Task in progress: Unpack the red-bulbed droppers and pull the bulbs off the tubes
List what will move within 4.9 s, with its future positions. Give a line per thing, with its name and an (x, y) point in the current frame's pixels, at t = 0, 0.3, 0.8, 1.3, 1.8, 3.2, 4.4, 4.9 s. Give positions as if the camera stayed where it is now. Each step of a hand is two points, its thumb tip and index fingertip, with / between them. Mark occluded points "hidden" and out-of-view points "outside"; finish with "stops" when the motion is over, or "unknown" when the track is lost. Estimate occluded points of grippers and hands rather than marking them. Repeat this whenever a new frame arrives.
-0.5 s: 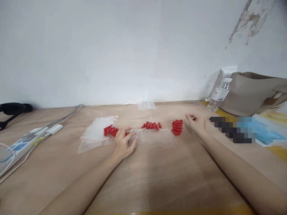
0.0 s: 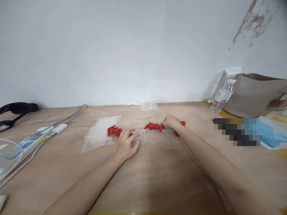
red rubber bulb: (162, 127) (163, 125) (159, 146) (156, 149) (156, 149) (184, 118) (182, 122) (182, 122)
clear glass dropper tube: (161, 120) (161, 119) (151, 145) (150, 147) (150, 148) (149, 133) hidden hidden
red rubber bulb: (160, 128) (160, 128) (160, 128) (160, 128) (160, 128) (160, 128) (160, 128) (159, 134)
clear glass dropper tube: hidden hidden (158, 121) (158, 121) (158, 121) (158, 121) (159, 122) (153, 132)
left hand: (139, 138)/(140, 135) (138, 138)/(139, 135) (147, 146)/(151, 139) (149, 147)/(152, 145) (150, 149)/(147, 150) (156, 146)/(157, 140) (144, 144)/(147, 140) (143, 145)/(144, 143)
right hand: (163, 125)/(165, 126) (162, 124)/(165, 124) (160, 146)/(157, 145) (155, 149)/(154, 148) (156, 149)/(158, 149) (185, 119)/(186, 118) (158, 125)/(162, 128) (158, 136)/(156, 136)

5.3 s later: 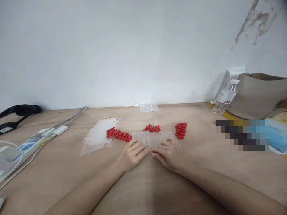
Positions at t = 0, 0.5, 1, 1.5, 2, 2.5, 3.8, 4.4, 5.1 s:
red rubber bulb: (155, 152) (156, 153) (156, 152) (174, 124) (172, 128) hidden (172, 128) stops
clear glass dropper tube: (148, 151) (148, 151) (147, 151) (140, 133) (152, 139) hidden hidden hidden hidden
red rubber bulb: (159, 129) (159, 129) (159, 129) (159, 129) (159, 129) (159, 129) (158, 150) (156, 150) (164, 147)
clear glass dropper tube: hidden hidden (157, 122) (157, 122) (157, 122) (157, 122) (149, 148) (149, 149) (147, 146)
left hand: (146, 152)/(151, 150) (147, 153)/(149, 152) (148, 151)/(148, 152) (136, 138)/(141, 133) (153, 145)/(154, 148) (148, 152)/(148, 145) (145, 148)/(151, 146) (147, 150)/(148, 150) (142, 145)/(142, 147)
right hand: (154, 153)/(153, 153) (157, 151)/(156, 152) (162, 151)/(156, 151) (175, 125)/(172, 123) (173, 128)/(174, 128) (159, 125)/(164, 128) (156, 154)/(157, 149) (156, 150)/(156, 150) (165, 146)/(163, 145)

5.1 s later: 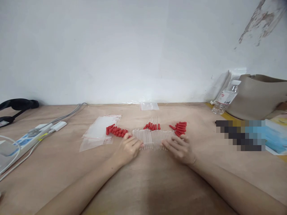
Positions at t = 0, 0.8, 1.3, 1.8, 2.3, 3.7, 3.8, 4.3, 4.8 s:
red rubber bulb: (163, 145) (171, 123) hidden hidden hidden hidden hidden hidden hidden
clear glass dropper tube: (146, 145) (154, 136) hidden hidden hidden hidden hidden hidden hidden
red rubber bulb: (159, 127) (159, 127) (159, 127) (159, 127) (160, 145) (177, 112) (175, 113) (171, 123) hidden
clear glass dropper tube: (158, 120) (158, 120) (158, 120) (159, 120) (152, 142) (148, 133) (152, 131) (153, 140) hidden
left hand: (142, 143)/(142, 145) (157, 146)/(157, 147) (161, 154)/(157, 146) (159, 149)/(157, 138) (149, 149)/(153, 140) (145, 138)/(152, 133) (150, 138)/(156, 136) (162, 153)/(159, 149) (146, 149)/(147, 143)
right hand: (165, 144)/(163, 143) (172, 123)/(172, 124) (162, 121)/(165, 124) (158, 122)/(160, 124) (160, 143)/(158, 142) (176, 115)/(173, 112) (176, 115)/(174, 112) (172, 122)/(173, 123) (157, 121)/(161, 124)

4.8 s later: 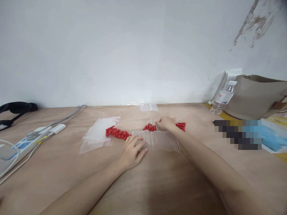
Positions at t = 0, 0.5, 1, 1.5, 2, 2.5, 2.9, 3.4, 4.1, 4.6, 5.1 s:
red rubber bulb: (155, 128) (156, 137) (158, 153) (158, 156) (171, 125) (172, 121) stops
clear glass dropper tube: (156, 121) (154, 132) (151, 152) (150, 155) (146, 136) (156, 139) hidden hidden hidden hidden hidden
red rubber bulb: hidden (153, 128) (153, 128) (153, 128) (153, 128) (153, 128) (153, 128) (153, 128) (161, 116) (159, 149) (160, 152)
clear glass dropper tube: hidden hidden (153, 121) (153, 121) (153, 121) (153, 121) (153, 121) (153, 122) (156, 112) (152, 149) (152, 152)
left hand: (146, 150)/(147, 144) (145, 149)/(147, 143) (149, 154)/(156, 152) (150, 155)/(151, 154) (140, 141)/(147, 137) (157, 144)/(159, 143) (158, 153)/(158, 143) (156, 152)/(156, 143) (151, 144)/(154, 136) (152, 151)/(154, 149) (149, 152)/(150, 153)

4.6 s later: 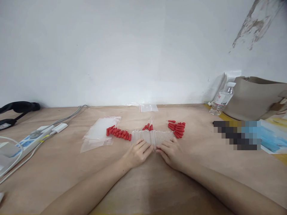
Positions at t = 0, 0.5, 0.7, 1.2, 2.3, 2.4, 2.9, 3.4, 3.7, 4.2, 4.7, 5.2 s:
red rubber bulb: (158, 149) (159, 152) (160, 150) (173, 126) (172, 122) (172, 123) hidden hidden hidden hidden hidden hidden
clear glass dropper tube: (151, 148) (151, 151) (151, 151) (149, 139) (156, 141) hidden hidden hidden hidden hidden hidden hidden
red rubber bulb: (152, 127) (152, 127) (152, 127) (152, 127) (152, 127) (152, 127) (152, 127) (155, 125) (161, 138) (159, 148) (160, 151) (157, 149)
clear glass dropper tube: (152, 121) (152, 121) (152, 121) (152, 121) (152, 121) (152, 121) (151, 121) (152, 117) (153, 137) (152, 147) (153, 150) (150, 148)
left hand: (151, 150)/(153, 148) (148, 151)/(149, 152) (149, 151)/(149, 151) (145, 140)/(147, 139) (162, 159)/(165, 145) (161, 154)/(164, 144) (160, 149)/(159, 140) (148, 135)/(149, 127) (149, 139)/(155, 134) (151, 147)/(154, 147) (150, 149)/(152, 152) (152, 150)/(154, 149)
right hand: (157, 151)/(157, 151) (161, 152)/(160, 151) (161, 152)/(160, 149) (172, 128)/(173, 125) (170, 122)/(172, 121) (171, 121)/(173, 121) (151, 122)/(155, 125) (152, 121)/(155, 126) (158, 140)/(161, 142) (160, 149)/(159, 150) (165, 151)/(160, 150) (158, 149)/(159, 156)

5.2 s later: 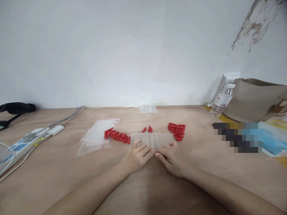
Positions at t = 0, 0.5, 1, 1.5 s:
red rubber bulb: (157, 153) (157, 156) (175, 139) (179, 115)
clear glass dropper tube: (150, 153) (151, 155) (146, 143) (163, 139)
left hand: (152, 154)/(154, 153) (151, 154)/(152, 156) (142, 143)/(143, 145) (162, 139)/(162, 143)
right hand: (158, 153)/(160, 160) (159, 156)/(159, 155) (175, 140)/(172, 137) (178, 117)/(177, 116)

